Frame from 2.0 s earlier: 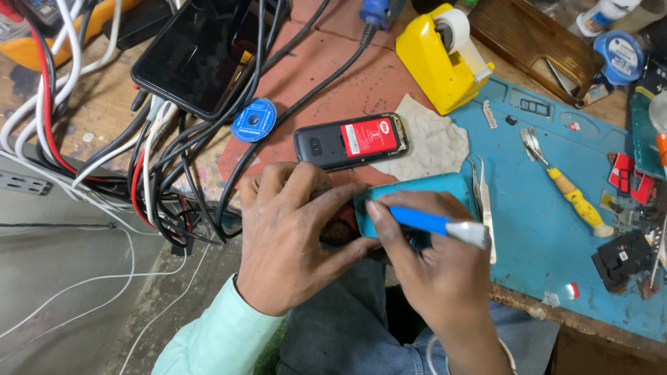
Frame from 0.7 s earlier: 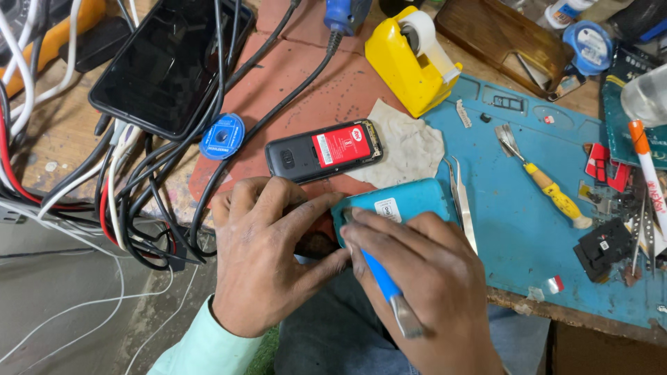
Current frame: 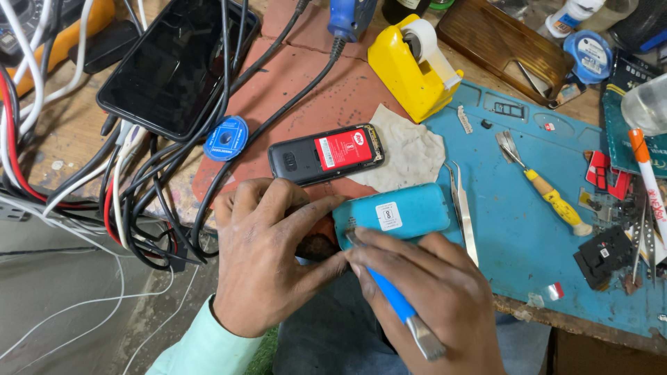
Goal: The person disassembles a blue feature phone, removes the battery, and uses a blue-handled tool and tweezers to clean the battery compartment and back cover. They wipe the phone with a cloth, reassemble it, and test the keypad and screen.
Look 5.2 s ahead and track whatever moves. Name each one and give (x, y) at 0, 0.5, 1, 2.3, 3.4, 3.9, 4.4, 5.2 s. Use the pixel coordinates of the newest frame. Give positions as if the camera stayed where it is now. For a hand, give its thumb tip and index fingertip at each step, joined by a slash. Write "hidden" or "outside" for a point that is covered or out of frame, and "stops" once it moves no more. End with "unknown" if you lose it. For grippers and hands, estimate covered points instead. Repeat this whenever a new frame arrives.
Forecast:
blue-handled double-ended brush: (392, 293) (387, 257) (393, 281) (391, 264) (545, 255) (518, 195) (518, 154) (518, 154)
blue phone back cover: (392, 215) (394, 210) (391, 216) (393, 216) (396, 219) (380, 212) (375, 217) (377, 226)
left hand: (350, 260)/(336, 201) (349, 258)/(336, 201) (344, 262)/(335, 203) (355, 261)/(337, 203) (360, 262)/(341, 201) (351, 256)/(325, 203) (355, 259)/(323, 209) (351, 269)/(324, 217)
right hand: (357, 267)/(357, 244) (357, 255)/(354, 229) (358, 263)/(358, 237) (364, 263)/(379, 232) (510, 237)/(531, 228) (484, 225)/(503, 198) (410, 190)/(417, 172) (438, 163)/(444, 151)

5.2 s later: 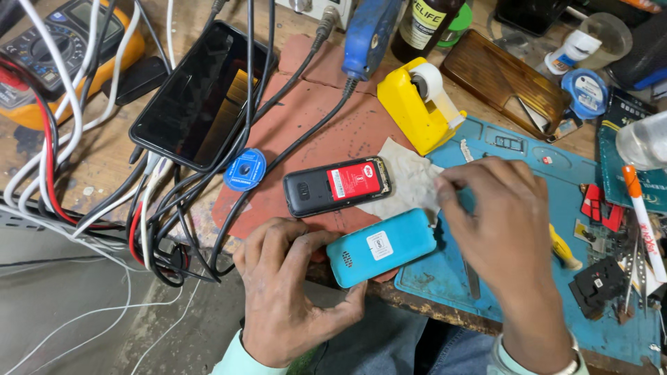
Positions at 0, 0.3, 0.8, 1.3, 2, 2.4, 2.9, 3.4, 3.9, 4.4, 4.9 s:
blue phone back cover: (381, 247) (381, 250) (386, 246) (384, 253) (399, 233) (375, 247) (378, 245) (399, 227) (342, 250) stops
stained white cloth: (411, 181) (408, 180) (464, 189) (393, 232) (353, 273) (412, 230) (417, 213) (351, 262) (350, 150) (300, 206) (512, 178)
left hand: (356, 286)/(331, 237) (356, 292)/(332, 241) (360, 288)/(333, 240) (368, 293)/(337, 238) (356, 293)/(337, 236) (361, 292)/(330, 240) (362, 289)/(337, 234) (350, 286)/(333, 233) (325, 258)/(291, 202) (294, 262)/(280, 219) (311, 226)/(294, 180)
right hand: (440, 187)/(447, 176) (427, 198)/(433, 175) (477, 202)/(489, 198) (394, 282)/(393, 235) (370, 320)/(362, 274) (418, 259)/(421, 233) (417, 274)/(424, 232) (362, 308)/(360, 266) (351, 205)/(360, 159) (308, 270)/(302, 219) (422, 255)/(412, 216)

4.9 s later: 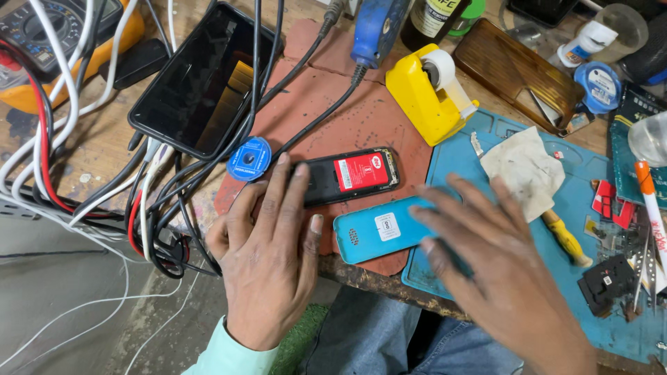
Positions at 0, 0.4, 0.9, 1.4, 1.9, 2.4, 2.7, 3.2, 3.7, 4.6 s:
blue phone back cover: (388, 227) (369, 179) (354, 195) (360, 193) hidden hidden hidden hidden hidden hidden
blue and black feature phone: (346, 175) (335, 202) (355, 201) (361, 204) (373, 218) (335, 245) (346, 270) (295, 274) (301, 248) (314, 248)
clear spray bottle: (649, 140) (649, 140) (649, 140) (649, 140) (649, 140) (649, 140) (649, 140) (649, 140) outside (377, 338)
left hand: (315, 220)/(298, 172) (324, 224)/(289, 173) (326, 227)/(310, 189) (334, 234)/(310, 185) (314, 227)/(306, 184) (340, 261)/(296, 201) (300, 221)/(306, 202) (229, 217)/(292, 203) (251, 209)/(294, 171) (274, 207)/(308, 169)
right hand: (427, 250)/(419, 211) (407, 206)/(383, 169) (378, 219)/(364, 189) (400, 220)/(389, 163) (424, 203)/(412, 188) (400, 261)/(387, 235) (372, 291)/(374, 257) (580, 220)/(606, 190) (533, 186)/(568, 141) (352, 333)/(417, 230)

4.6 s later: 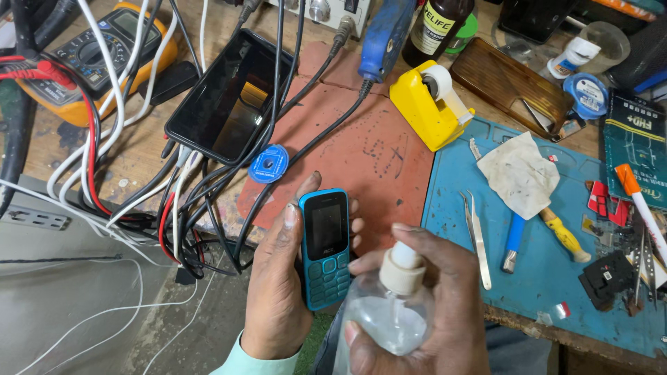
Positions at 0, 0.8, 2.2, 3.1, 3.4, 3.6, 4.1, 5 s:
blue and black feature phone: (325, 249) (322, 245) (375, 209) (377, 208) (375, 213) (377, 212) (389, 213) (385, 216)
stained white cloth: (519, 174) (519, 174) (337, 237) (352, 231) (418, 202) (400, 234) (389, 247) (441, 262)
clear spray bottle: (388, 318) hidden (622, 133) stops
left hand: (289, 209)/(318, 176) (279, 216)/(296, 182) (321, 263)/(306, 195) (329, 252)/(300, 181) (351, 258)/(295, 182) (355, 261)/(302, 182) (367, 263)/(320, 185) (363, 267)/(323, 198)
right hand: (364, 322)/(422, 227) (556, 166)/(625, 112) (324, 291)/(342, 225) (328, 290)/(350, 225) (383, 248)/(404, 211) (397, 252)/(403, 231) (396, 274)/(380, 245) (435, 288)/(452, 253)

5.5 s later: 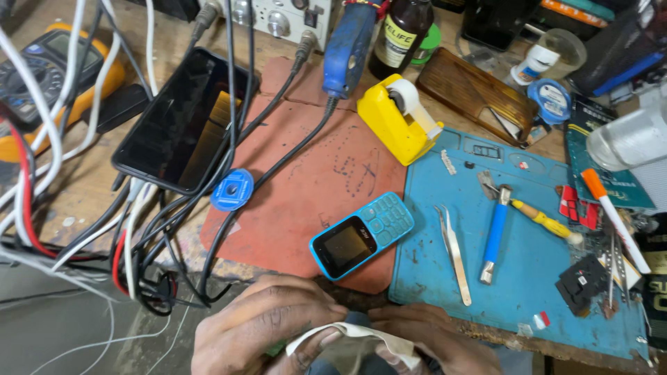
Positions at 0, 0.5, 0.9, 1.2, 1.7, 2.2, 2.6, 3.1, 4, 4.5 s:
stained white cloth: (352, 337) (420, 325) (377, 263) (375, 266) (340, 252) (367, 257) (358, 224) (393, 265) (384, 234) (378, 225)
left hand: (345, 332)/(339, 305) (363, 322)/(341, 287) (351, 286)/(321, 235) (353, 283)/(324, 231) (338, 291)/(317, 234) (349, 281)/(319, 232) (347, 283)/(317, 233) stops
right hand: (386, 352)/(385, 318) (424, 309)/(420, 289) (388, 288)/(370, 249) (371, 287)/(354, 244) (362, 297)/(343, 261) (376, 284)/(356, 248) (380, 277)/(365, 243) (383, 287)/(379, 256) (385, 273)/(373, 239) (399, 268)/(382, 231)

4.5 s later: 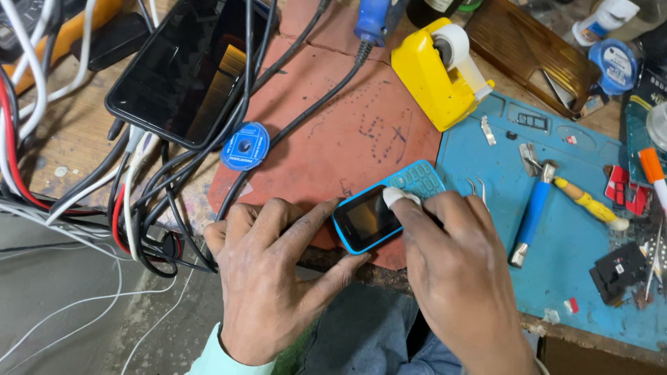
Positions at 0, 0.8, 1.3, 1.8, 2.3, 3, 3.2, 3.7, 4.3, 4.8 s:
blue and black feature phone: (388, 206) (389, 207) (390, 207) (393, 208) (393, 210) (422, 208) (430, 205) (438, 225) (411, 215) (596, 251)
stained white cloth: (399, 198) (398, 207) (396, 234) (470, 231) (511, 216) stops
left hand: (360, 261)/(331, 204) (361, 263)/(331, 205) (358, 259)/(328, 204) (361, 258)/(337, 203) (350, 250)/(336, 190) (339, 231)/(310, 169) (339, 232)/(313, 173) (339, 226)/(322, 174) (342, 238)/(352, 195) (347, 236)/(343, 183)
right hand: (417, 245)/(403, 206) (413, 246)/(394, 202) (399, 258)/(387, 221) (457, 235)/(474, 208) (429, 238)/(448, 169) (422, 254)/(439, 192) (424, 245)/(454, 177) (442, 258)/(452, 201) (416, 255)/(442, 197) (462, 248)/(571, 157)

